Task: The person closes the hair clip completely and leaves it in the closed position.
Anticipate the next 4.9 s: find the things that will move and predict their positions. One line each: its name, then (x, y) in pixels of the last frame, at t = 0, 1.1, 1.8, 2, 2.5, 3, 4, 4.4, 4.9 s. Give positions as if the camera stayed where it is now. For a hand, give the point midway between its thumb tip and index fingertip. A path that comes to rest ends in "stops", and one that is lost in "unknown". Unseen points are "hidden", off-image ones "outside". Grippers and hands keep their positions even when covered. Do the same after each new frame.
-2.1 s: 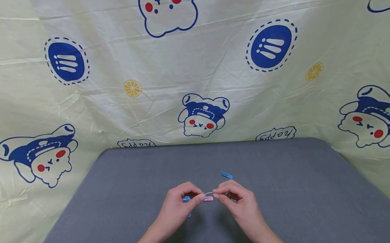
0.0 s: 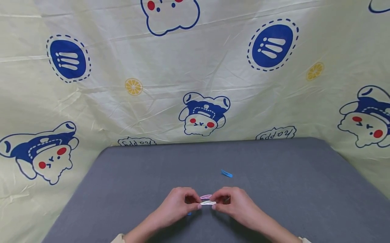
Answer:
left hand: (208, 204) (209, 208) (209, 209) (209, 207) (211, 193) (215, 176) (222, 170) stops
right hand: (217, 203) (218, 207) (218, 208) (219, 208) (225, 197) (236, 182) (236, 173) stops

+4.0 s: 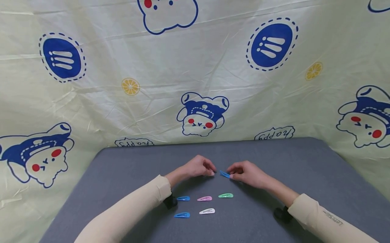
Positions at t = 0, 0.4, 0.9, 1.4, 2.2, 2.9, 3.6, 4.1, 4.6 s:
blue snap hair clip: (225, 175) (225, 175) (225, 176) (224, 177) (224, 177) (220, 170) (214, 171) (215, 177) (214, 187)
left hand: (221, 171) (221, 172) (221, 173) (221, 173) (220, 174) (216, 170) (211, 171) (210, 179) (209, 189)
right hand: (235, 174) (233, 174) (233, 175) (234, 176) (233, 175) (229, 170) (224, 171) (225, 177) (225, 186)

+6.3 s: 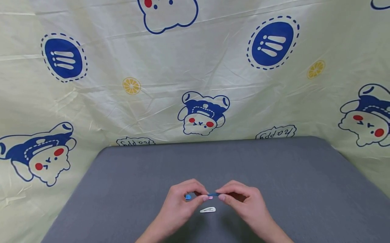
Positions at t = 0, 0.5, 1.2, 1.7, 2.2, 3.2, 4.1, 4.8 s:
blue snap hair clip: (214, 195) (215, 197) (215, 194) (216, 194) (223, 196) (230, 203) stops
left hand: (217, 196) (217, 196) (216, 195) (217, 194) (223, 197) (230, 204) stops
right hand: (225, 192) (224, 195) (225, 189) (225, 193) (231, 195) (238, 201) stops

